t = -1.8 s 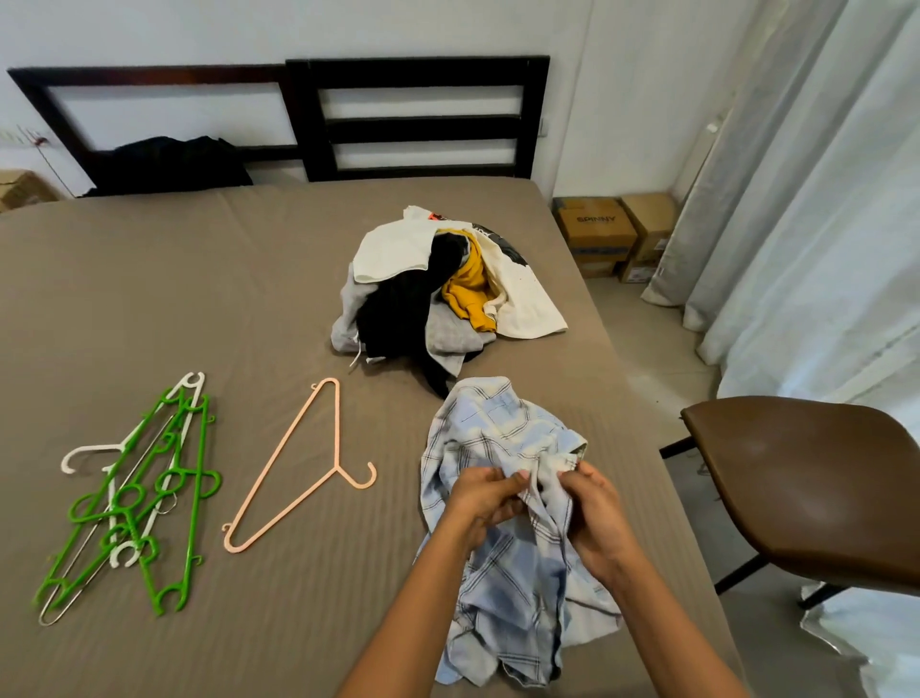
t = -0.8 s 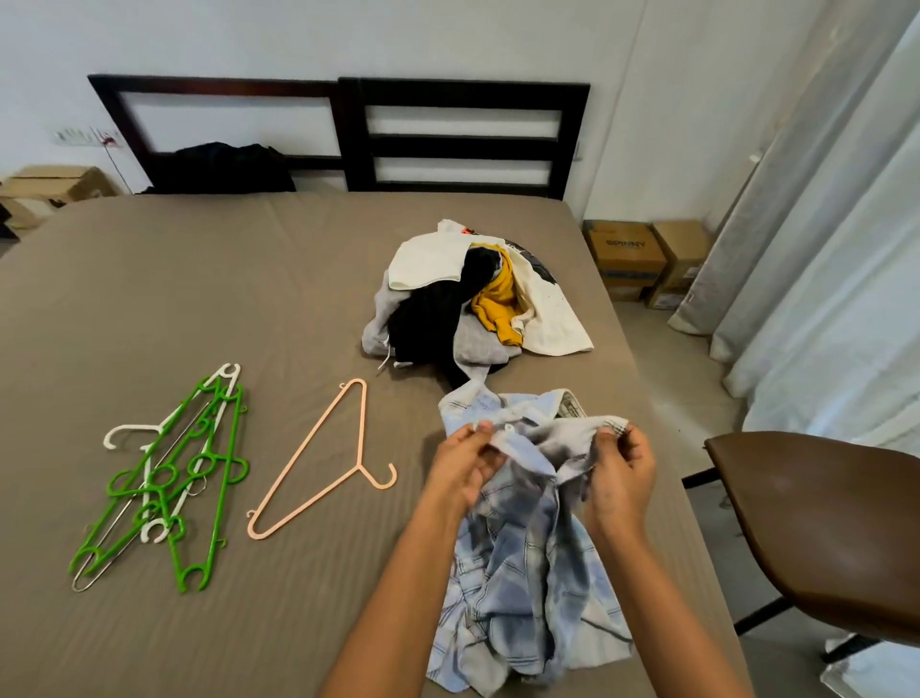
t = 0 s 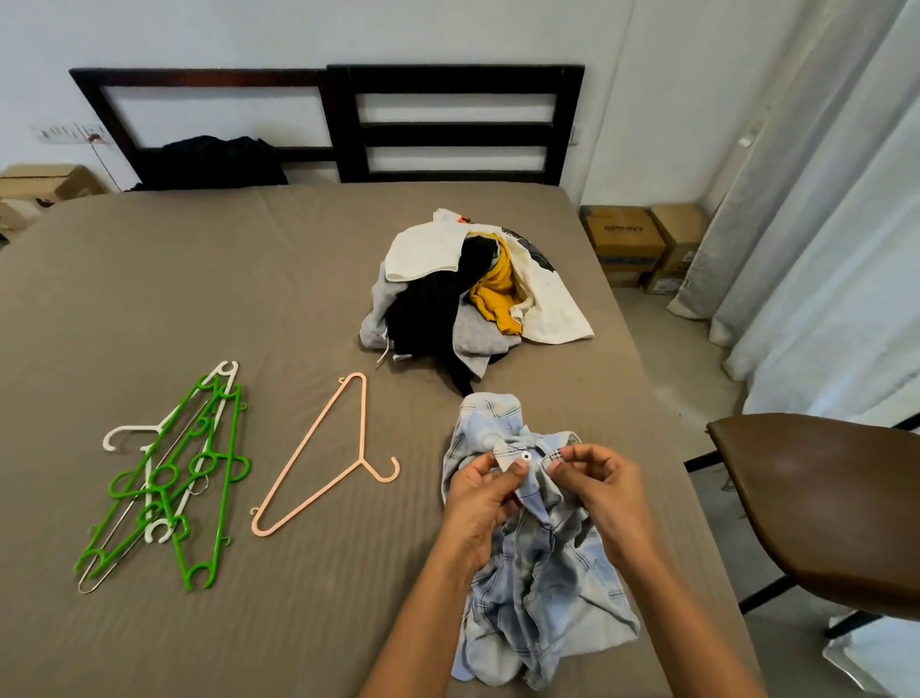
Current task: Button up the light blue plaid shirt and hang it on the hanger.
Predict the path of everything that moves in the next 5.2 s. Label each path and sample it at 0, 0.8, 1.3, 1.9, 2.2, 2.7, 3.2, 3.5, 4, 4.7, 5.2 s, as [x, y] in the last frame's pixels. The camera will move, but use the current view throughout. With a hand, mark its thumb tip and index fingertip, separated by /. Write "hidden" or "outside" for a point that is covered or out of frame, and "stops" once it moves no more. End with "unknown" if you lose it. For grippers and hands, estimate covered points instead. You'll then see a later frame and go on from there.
left hand: [526, 462]/[524, 451] [538, 476]/[542, 476] [537, 479]/[537, 477] [547, 487]/[541, 490] [546, 493]/[544, 489] [542, 489]/[527, 476] [539, 484]/[525, 478] [532, 486]/[514, 483] [529, 489]/[511, 494] [526, 476]/[507, 478] [534, 467]/[516, 465]
right hand: [547, 465]/[556, 455] [547, 481]/[560, 467] [547, 489]/[559, 477] [556, 489]/[580, 475] [549, 497]/[577, 484] [546, 489]/[559, 480] [541, 494]/[564, 482] [539, 498]/[561, 485] [531, 508]/[555, 494] [538, 502]/[573, 498] [549, 486]/[581, 493]

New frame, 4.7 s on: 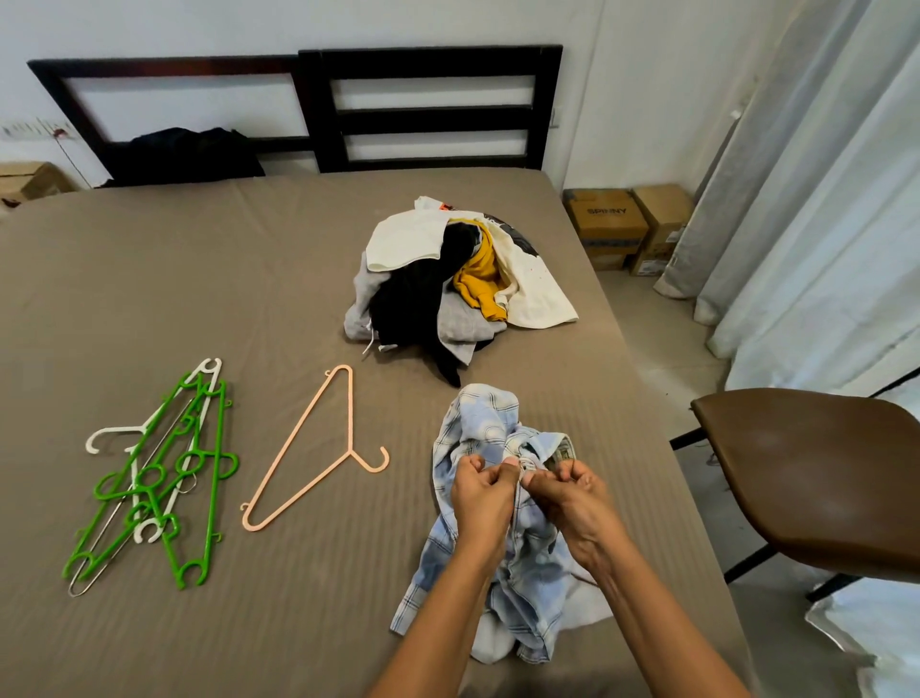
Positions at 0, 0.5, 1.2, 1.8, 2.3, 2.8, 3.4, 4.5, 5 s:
light blue plaid shirt: [520, 535] [527, 534] [528, 536] [513, 529] [517, 494] [528, 484] [474, 451] [491, 418] [493, 432]
peach plastic hanger: [319, 448] [319, 448] [319, 448] [319, 448] [319, 448] [319, 448] [319, 448] [522, 331] [545, 355]
left hand: [512, 458]/[494, 461] [519, 449]/[501, 447] [512, 454]/[491, 447] [508, 464]/[494, 458] [527, 370]/[487, 356] [451, 400]/[461, 408] [405, 414]/[394, 415] [464, 316]/[463, 323] [446, 334]/[445, 333]
right hand: [524, 483]/[558, 476] [534, 466]/[565, 471] [536, 468]/[549, 471] [544, 461]/[525, 478] [542, 377]/[534, 354] [648, 362]/[664, 313] [477, 412]/[486, 393] [554, 358]/[543, 346] [601, 362]/[585, 360]

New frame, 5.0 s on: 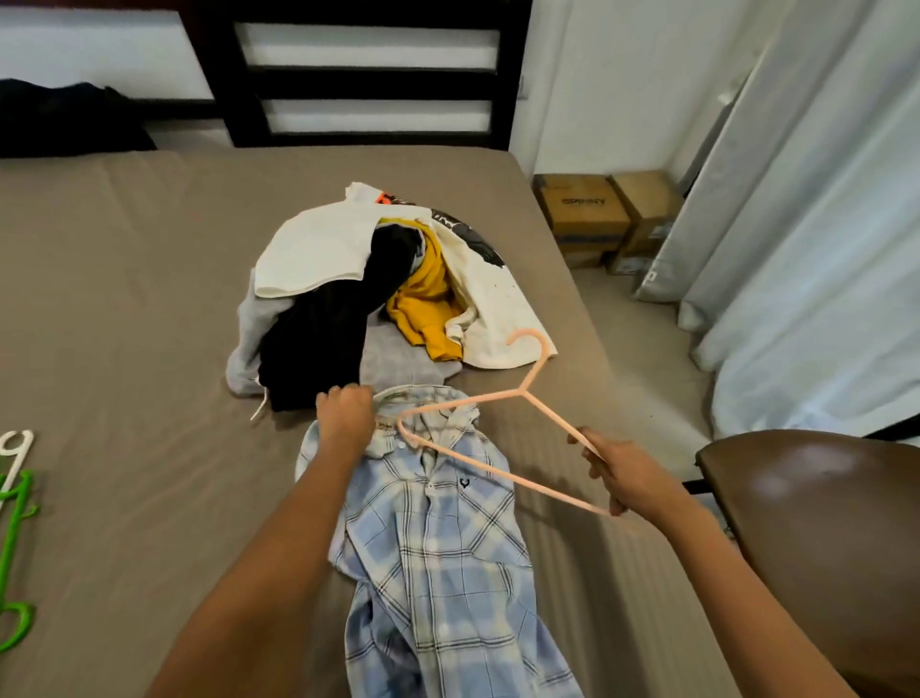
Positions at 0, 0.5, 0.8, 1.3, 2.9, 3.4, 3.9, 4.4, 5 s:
light blue plaid shirt: [438, 547] [434, 558] [427, 560] [417, 568] [334, 526] [343, 626] outside outside outside
peach plastic hanger: [515, 429] [489, 389] [457, 404] [427, 437] [324, 299] [350, 357] [351, 476] [328, 495] [287, 558]
left hand: [369, 398]/[369, 394] [348, 396]/[357, 394] [356, 393]/[359, 391] [351, 385]/[356, 387] [216, 287]/[234, 290] [164, 370]/[196, 348] [101, 588]/[174, 530] [137, 610]/[115, 502] outside/[154, 680]
right hand: [598, 454]/[574, 447] [588, 392]/[556, 390] [552, 397]/[528, 398] [510, 416]/[486, 426] [492, 302]/[480, 288] [593, 311]/[558, 282] [616, 342]/[600, 324] [634, 369]/[614, 345] [642, 400]/[610, 387]

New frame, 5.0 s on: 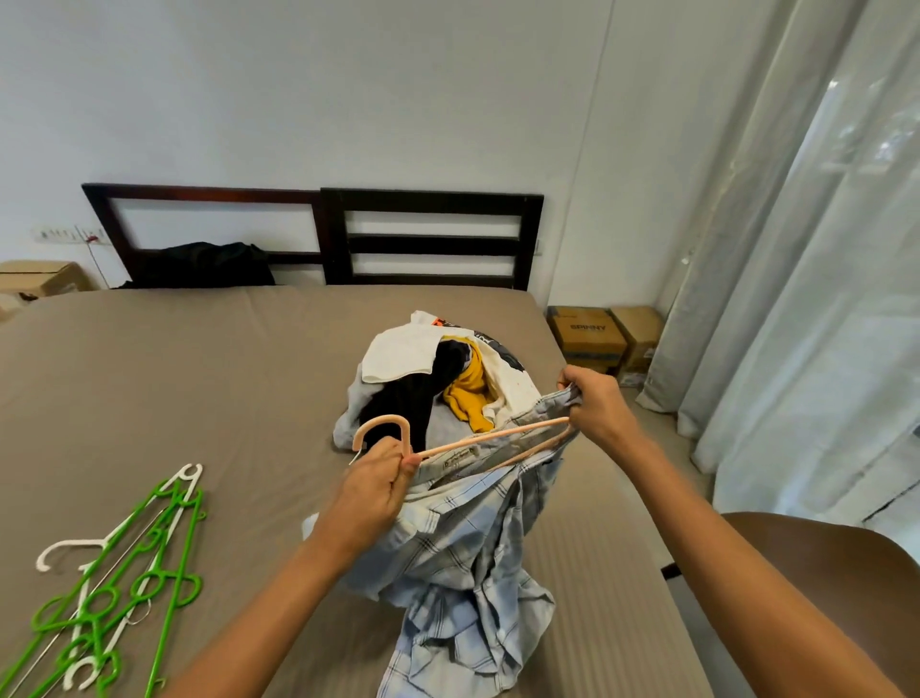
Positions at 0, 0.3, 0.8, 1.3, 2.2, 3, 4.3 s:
light blue plaid shirt: [457, 544] [462, 551] [459, 559] [454, 557] [481, 565] [538, 609] [475, 536]
peach plastic hanger: [428, 475] [447, 470] [445, 452] [440, 432] [464, 420] [550, 447] [478, 453]
left hand: [418, 448]/[409, 477] [437, 436]/[417, 466] [444, 411]/[429, 429] [441, 401]/[428, 419] [457, 399]/[455, 381] [421, 469]/[422, 468] [454, 498]/[450, 505]
right hand: [578, 409]/[562, 399] [562, 413]/[554, 407] [558, 425]/[566, 412] [588, 438]/[585, 428] [571, 433]/[547, 422] [655, 490]/[612, 438] [489, 500]/[495, 507]

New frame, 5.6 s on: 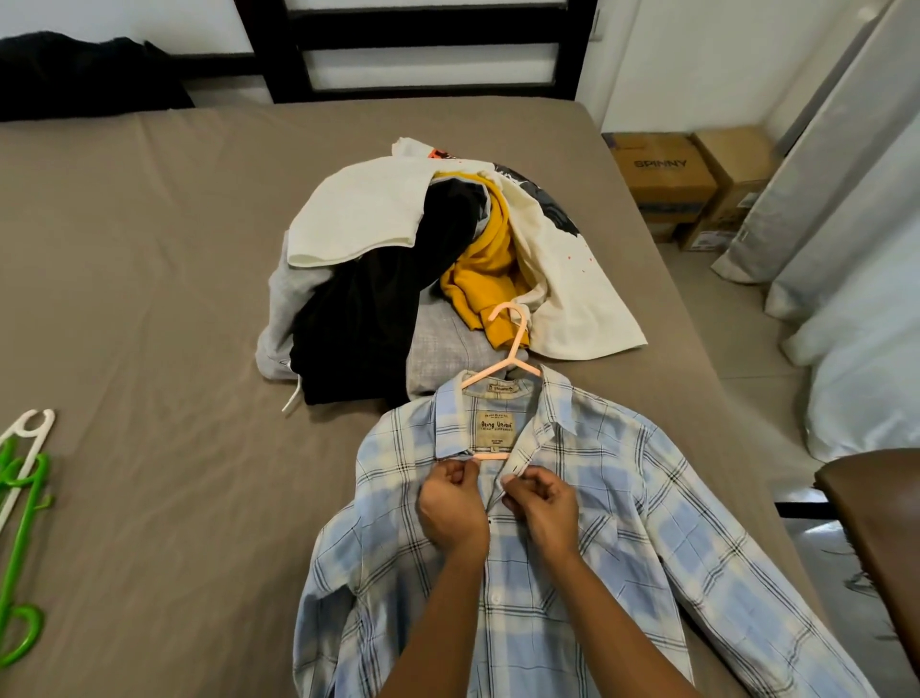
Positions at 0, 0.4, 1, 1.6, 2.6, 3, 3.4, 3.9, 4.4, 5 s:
light blue plaid shirt: [510, 554] [507, 558] [512, 560] [512, 559] [508, 550] [505, 510] [724, 580] hidden hidden hidden
peach plastic hanger: [507, 403] [507, 403] [507, 403] [507, 403] [507, 403] [503, 398] [762, 252] hidden hidden hidden
left hand: [475, 456]/[466, 472] [485, 475]/[489, 481] [502, 469]/[501, 470] [507, 462]/[509, 471] [469, 457]/[461, 462] [409, 423]/[402, 420] [554, 334]/[538, 284] unknown
right hand: [502, 480]/[509, 485] [502, 476]/[502, 471] [515, 480]/[512, 466] [510, 473]/[511, 470] [550, 461]/[544, 462] [574, 400]/[568, 383] outside unknown

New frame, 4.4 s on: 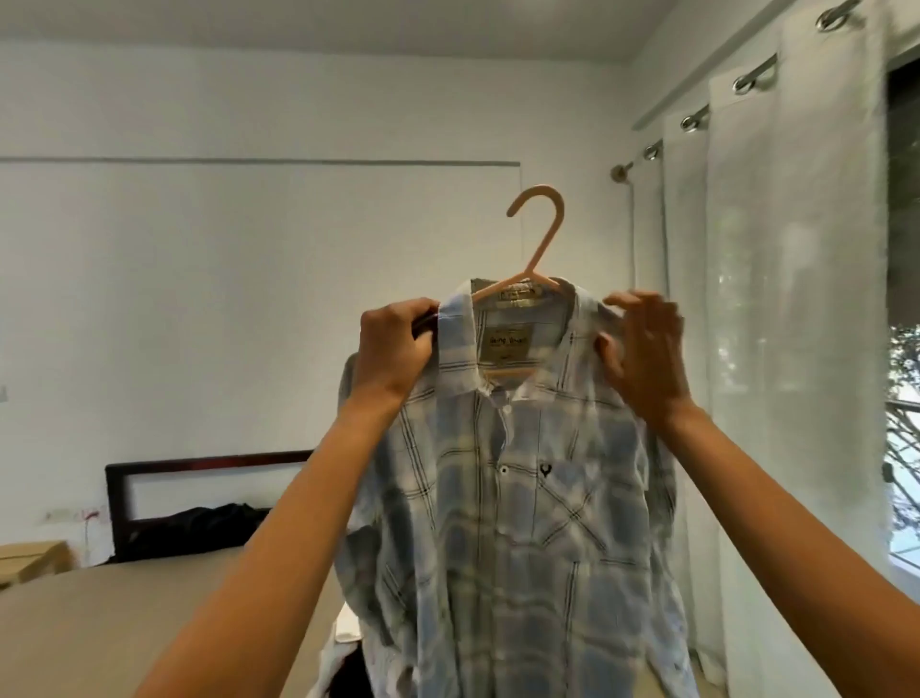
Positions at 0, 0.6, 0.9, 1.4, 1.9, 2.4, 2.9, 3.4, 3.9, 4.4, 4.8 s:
light blue plaid shirt: [510, 496] [477, 525] [474, 525] [507, 526] [473, 549] [491, 526] [493, 510] [485, 508] [476, 509] [470, 518] [499, 503]
peach plastic hanger: [520, 314] [498, 334] [487, 335] [503, 333] [476, 369] [473, 349] [486, 337] [493, 333] [475, 333] [468, 341] [500, 331]
left hand: [437, 316]/[443, 304] [410, 322]/[416, 313] [393, 327]/[400, 315] [366, 359]/[350, 358] [387, 381]/[391, 377] [385, 370]/[395, 367] [399, 358]/[405, 359] [408, 341]/[414, 338] [385, 340]/[395, 334] [379, 346]/[390, 343] [360, 377]/[373, 373]
right hand: [597, 331]/[608, 301] [571, 328]/[565, 329] [573, 359]/[567, 344] [593, 335]/[580, 329] [573, 390]/[573, 380] [573, 353]/[569, 349] [580, 357]/[580, 350] [624, 349]/[615, 351] [635, 370]/[625, 378] [571, 384]/[572, 383] [593, 342]/[588, 341]

